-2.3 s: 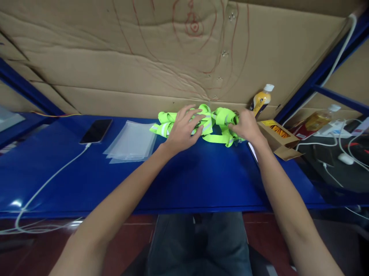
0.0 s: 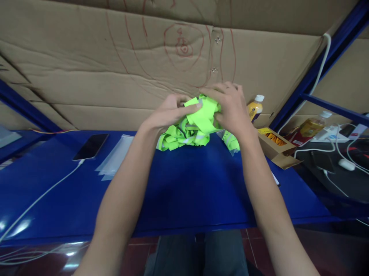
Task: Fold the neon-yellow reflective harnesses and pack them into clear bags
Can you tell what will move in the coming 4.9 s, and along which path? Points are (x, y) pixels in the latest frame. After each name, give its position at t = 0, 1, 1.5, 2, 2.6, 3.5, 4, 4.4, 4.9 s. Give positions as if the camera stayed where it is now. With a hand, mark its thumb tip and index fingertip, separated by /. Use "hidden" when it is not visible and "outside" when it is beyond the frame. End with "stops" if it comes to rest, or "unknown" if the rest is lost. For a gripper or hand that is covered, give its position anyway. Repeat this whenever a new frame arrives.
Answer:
neon-yellow reflective harness with black buckle: (202, 115) (197, 127) (198, 126) (204, 136) (202, 133) (200, 140) (204, 142) stops
left hand: (206, 106)/(198, 110) (200, 119)/(199, 109) (201, 108)/(191, 105) unknown
right hand: (208, 110)/(198, 93) (200, 122)/(197, 109) (199, 117)/(195, 98) (200, 112)/(199, 97) (209, 112)/(215, 112) (208, 118)/(208, 95) (208, 103)/(212, 108) (205, 108)/(215, 113) (209, 98)/(217, 109)

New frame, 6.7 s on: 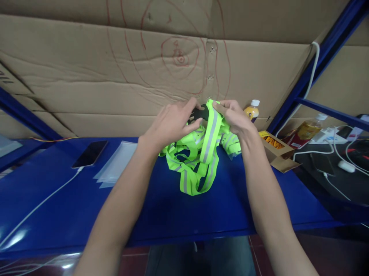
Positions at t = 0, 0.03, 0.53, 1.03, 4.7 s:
neon-yellow reflective harness with black buckle: (199, 150) (200, 150) (199, 146) (193, 149) (190, 161)
left hand: (200, 122)/(199, 110) (200, 123)/(199, 109) (195, 95)/(191, 104) (189, 99)/(187, 111) unknown
right hand: (204, 99)/(215, 113) (205, 99)/(216, 113) (217, 86)/(213, 100) (189, 107)/(194, 93) (267, 80)/(262, 63)

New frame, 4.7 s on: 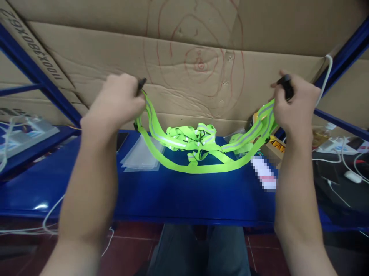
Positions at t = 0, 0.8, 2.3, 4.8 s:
right hand: (278, 90)/(275, 75) (211, 122)/(200, 113) (218, 121)/(216, 123) unknown

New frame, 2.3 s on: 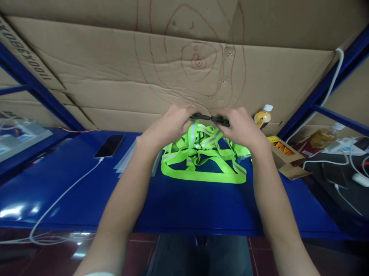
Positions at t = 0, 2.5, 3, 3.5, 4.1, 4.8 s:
neon-yellow reflective harness with black buckle: (202, 156) hidden hidden (197, 161) (200, 161) (202, 166)

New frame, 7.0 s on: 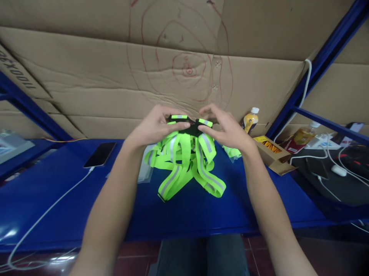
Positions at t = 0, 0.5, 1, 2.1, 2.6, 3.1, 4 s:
neon-yellow reflective harness with black buckle: (190, 155) (192, 150) (195, 149) (195, 147) (198, 141) (196, 138) (194, 137)
left hand: (196, 125)/(192, 126) (192, 110)/(187, 124) (202, 132)/(200, 122) (205, 124)/(195, 127) (196, 114)/(199, 119) (196, 119)/(192, 127) (200, 138)/(194, 125)
right hand: (197, 129)/(198, 122) (206, 121)/(197, 123) (202, 138)/(210, 137) (198, 146)/(204, 141) (198, 134)/(203, 132) (197, 133)/(203, 131) (197, 140)/(199, 133)

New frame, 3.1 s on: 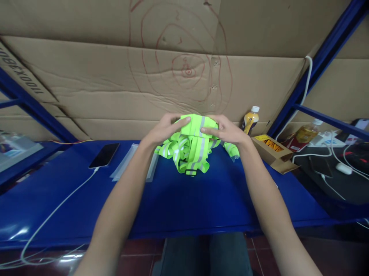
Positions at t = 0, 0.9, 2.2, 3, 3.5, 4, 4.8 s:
neon-yellow reflective harness with black buckle: (196, 138) (194, 137) (195, 131) (193, 124) (193, 120) (197, 124) (196, 129)
left hand: (195, 119)/(192, 127) (200, 137)/(194, 125) (200, 122)/(200, 117) (194, 118)/(188, 111) (191, 111)/(191, 108) (198, 115)/(193, 111) (204, 126)/(199, 116)
right hand: (196, 133)/(202, 131) (196, 140)/(199, 133) (194, 130)/(199, 125) (218, 99)/(205, 108) (203, 106)/(200, 116) unknown

